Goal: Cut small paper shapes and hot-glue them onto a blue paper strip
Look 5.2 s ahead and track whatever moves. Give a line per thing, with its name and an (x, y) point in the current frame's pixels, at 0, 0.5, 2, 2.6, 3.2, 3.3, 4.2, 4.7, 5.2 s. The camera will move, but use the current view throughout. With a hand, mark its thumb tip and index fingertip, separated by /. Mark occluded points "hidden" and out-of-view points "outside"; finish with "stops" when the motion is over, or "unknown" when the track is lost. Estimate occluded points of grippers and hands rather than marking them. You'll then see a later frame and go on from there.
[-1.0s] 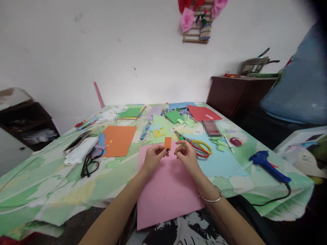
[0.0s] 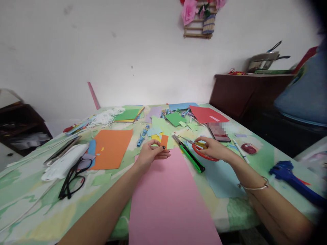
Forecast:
small orange paper piece: (165, 142) (164, 139) (168, 144) (167, 144) (169, 145) (169, 145) (165, 150) (162, 148) (165, 147)
scissors with red and yellow handles: (197, 146) (194, 152) (191, 167) (191, 167) (191, 167) (191, 167) (190, 167) (197, 151) (196, 159)
right hand: (199, 151)/(195, 144) (190, 156)/(189, 149) (186, 178)/(183, 169) (186, 178)/(183, 169) (186, 177)/(183, 170) (186, 178)/(183, 170) (185, 177)/(183, 170) (190, 156)/(192, 153) (190, 163)/(191, 163)

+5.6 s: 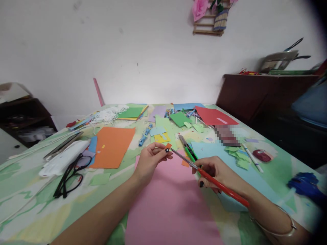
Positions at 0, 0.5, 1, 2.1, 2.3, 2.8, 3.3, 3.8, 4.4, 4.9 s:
small orange paper piece: (168, 146) (167, 145) (170, 147) (173, 156) (172, 153) (167, 147) (168, 148) stops
left hand: (169, 149)/(167, 148) (167, 148)/(165, 148) (171, 151)/(168, 150) (174, 154)/(170, 154) (173, 152)/(170, 151) (167, 147)/(164, 146) (169, 149)/(165, 150) (172, 152)/(176, 153) (171, 152)/(177, 153) (171, 153)/(177, 155)
right hand: (196, 182)/(194, 176) (197, 183)/(193, 176) (195, 184)/(191, 175) (190, 180)/(190, 169) (189, 181)/(190, 170) (193, 183)/(189, 174) (191, 184)/(188, 175) (192, 182)/(190, 174) (194, 182)/(194, 179) (194, 184)/(195, 182)

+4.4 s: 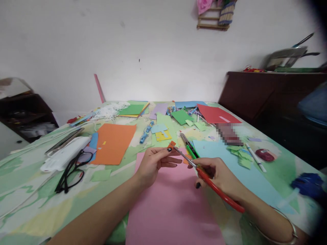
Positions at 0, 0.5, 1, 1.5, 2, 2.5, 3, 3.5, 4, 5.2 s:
small orange paper piece: (172, 145) (172, 145) (172, 145) (171, 147) (172, 152) (170, 152) (171, 152) (172, 153) (171, 153) (171, 150)
scissors with red and yellow handles: (203, 174) (203, 174) (203, 174) (202, 172) (203, 170) (201, 170) (199, 171) (198, 171) (198, 171) (202, 165)
left hand: (173, 149)/(179, 151) (173, 150)/(179, 153) (173, 151)/(179, 153) (173, 149)/(178, 151) (174, 152)/(168, 155) (173, 152)/(172, 150) (174, 153)/(174, 151) (174, 156)/(174, 154) (173, 155)/(173, 153) (172, 153)/(173, 150)
right hand: (196, 181)/(196, 178) (196, 183)/(197, 181) (192, 184)/(193, 178) (192, 182)/(191, 175) (193, 181)/(192, 169) (191, 180)/(190, 169) (191, 179)/(189, 162) (190, 177)/(189, 160) (191, 177)/(190, 162) (194, 172)/(195, 159)

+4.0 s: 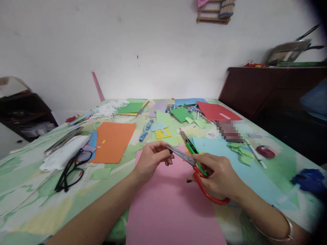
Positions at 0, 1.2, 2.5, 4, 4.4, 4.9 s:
scissors with red and yellow handles: (198, 169) (202, 162) (197, 168) stops
left hand: (173, 152)/(173, 150) (172, 150)/(172, 148) (174, 150)/(171, 146) (172, 148)/(169, 140) (171, 149)/(169, 142) (172, 150)/(170, 143)

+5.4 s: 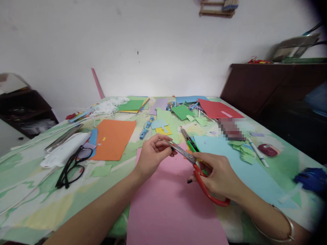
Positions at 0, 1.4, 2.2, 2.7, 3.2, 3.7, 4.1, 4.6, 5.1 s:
left hand: (174, 149)/(171, 141) (174, 149)/(170, 139) (172, 149)/(170, 138) (171, 148)/(165, 135) (173, 147)/(166, 135) (172, 146)/(166, 134) (173, 145)/(166, 135) (173, 146)/(167, 136) (173, 147)/(169, 137)
right hand: (190, 174)/(188, 159) (190, 174)/(190, 161) (190, 175)/(191, 163) (191, 174)/(192, 163) (190, 174)/(191, 160) (191, 174)/(192, 160) (192, 172)/(192, 160) (192, 173)/(191, 160) (190, 176)/(190, 166)

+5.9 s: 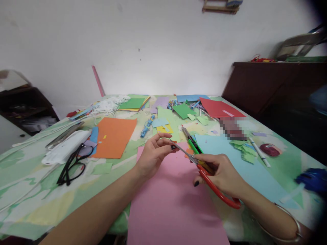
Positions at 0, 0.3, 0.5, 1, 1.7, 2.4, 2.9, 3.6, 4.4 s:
small orange paper piece: (174, 144) (174, 143) (173, 144) (173, 144) (173, 144) (173, 145) (172, 146) (172, 144) (181, 154)
scissors with red and yellow handles: (203, 169) (203, 169) (203, 169) (203, 169) (202, 168) (201, 168) (201, 168) (198, 163) (195, 176)
left hand: (176, 147)/(171, 137) (175, 147)/(170, 137) (175, 148)/(170, 137) (174, 148)/(169, 136) (172, 148)/(168, 136) (171, 147)/(168, 136) (171, 147)/(167, 135) (172, 145)/(167, 135) (184, 155)/(178, 144)
right hand: (192, 178)/(196, 174) (192, 179)/(197, 175) (193, 178)/(194, 174) (192, 177)/(193, 172) (194, 177)/(190, 170) (194, 176)/(190, 170) (193, 177)/(191, 171) (197, 167)/(190, 155) (185, 156)/(181, 153)

